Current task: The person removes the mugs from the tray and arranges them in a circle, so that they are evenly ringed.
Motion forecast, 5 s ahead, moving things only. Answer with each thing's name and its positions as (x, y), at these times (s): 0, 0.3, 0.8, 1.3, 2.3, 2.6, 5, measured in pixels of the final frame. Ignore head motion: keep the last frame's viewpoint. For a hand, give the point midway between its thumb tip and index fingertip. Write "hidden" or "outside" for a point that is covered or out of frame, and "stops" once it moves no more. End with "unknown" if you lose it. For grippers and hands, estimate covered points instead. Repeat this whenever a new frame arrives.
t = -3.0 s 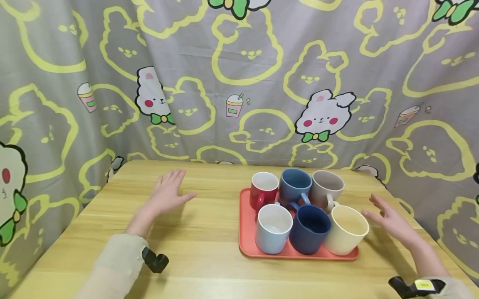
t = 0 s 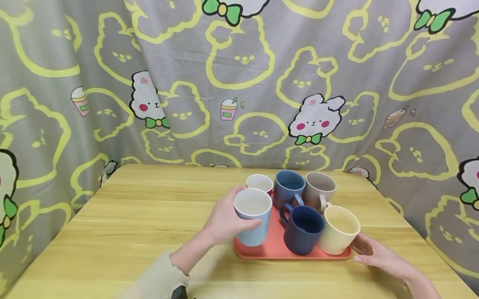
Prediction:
light blue mug with white inside: (253, 216) (222, 199) (192, 186) (189, 185) stops
left hand: (254, 206) (224, 190) (192, 177) (188, 177) (182, 172) (192, 169) (311, 225)

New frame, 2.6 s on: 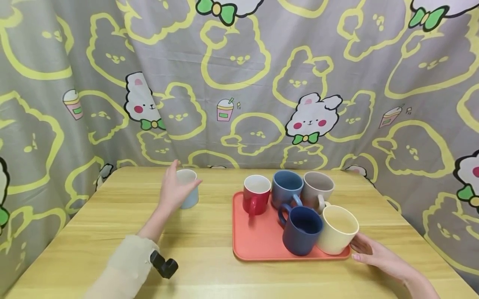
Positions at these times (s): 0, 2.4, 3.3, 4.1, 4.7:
navy blue mug: (302, 231) (304, 230) (299, 229) (224, 224) (157, 202)
left hand: (189, 171) (309, 226) (303, 225) (225, 216) (155, 192)

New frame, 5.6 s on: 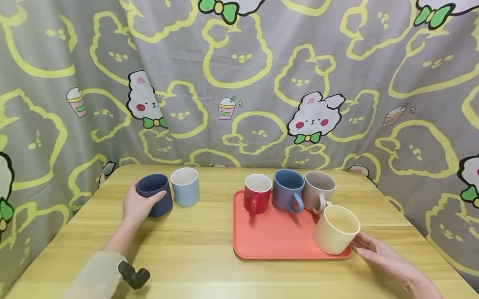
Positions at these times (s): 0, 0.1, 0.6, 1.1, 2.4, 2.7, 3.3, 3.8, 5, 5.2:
left hand: (151, 187) (152, 188) (155, 190) (149, 187) (291, 212) (314, 222) (343, 224) stops

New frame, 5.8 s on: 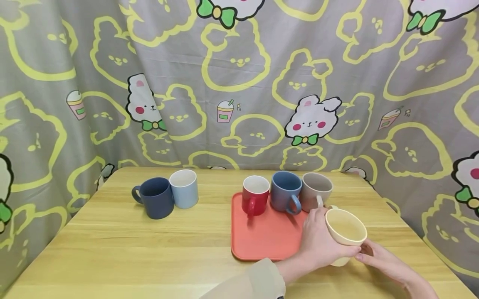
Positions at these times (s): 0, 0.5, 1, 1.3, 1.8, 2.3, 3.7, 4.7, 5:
cream yellow mug: (343, 236) (326, 239) (281, 221) (249, 211) (219, 203) (213, 202) (207, 195) stops
left hand: (348, 230) (331, 232) (283, 212) (251, 203) (219, 195) (212, 195) (205, 193) (223, 192) (240, 197)

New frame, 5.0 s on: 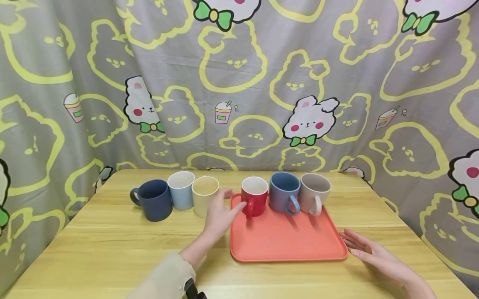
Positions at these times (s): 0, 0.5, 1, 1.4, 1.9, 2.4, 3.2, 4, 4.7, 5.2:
red mug with white inside: (254, 196) (254, 196) (254, 195) (254, 196) (251, 198) (233, 200) (210, 221) (206, 221) stops
left hand: (239, 197) (253, 208) (256, 209) (257, 211) (253, 212) (234, 219) (208, 238) (200, 237) (199, 237) (196, 236)

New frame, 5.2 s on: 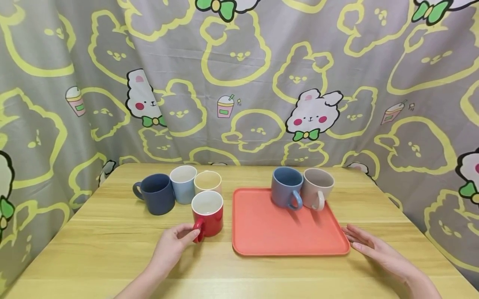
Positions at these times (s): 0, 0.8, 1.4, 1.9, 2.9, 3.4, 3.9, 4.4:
steel blue mug: (287, 187) (287, 187) (287, 187) (287, 187) (287, 187) (283, 187) (276, 175) (247, 160)
left hand: (198, 231) (253, 208) (291, 198) (299, 200) (297, 202) (291, 201) (280, 194) (250, 181)

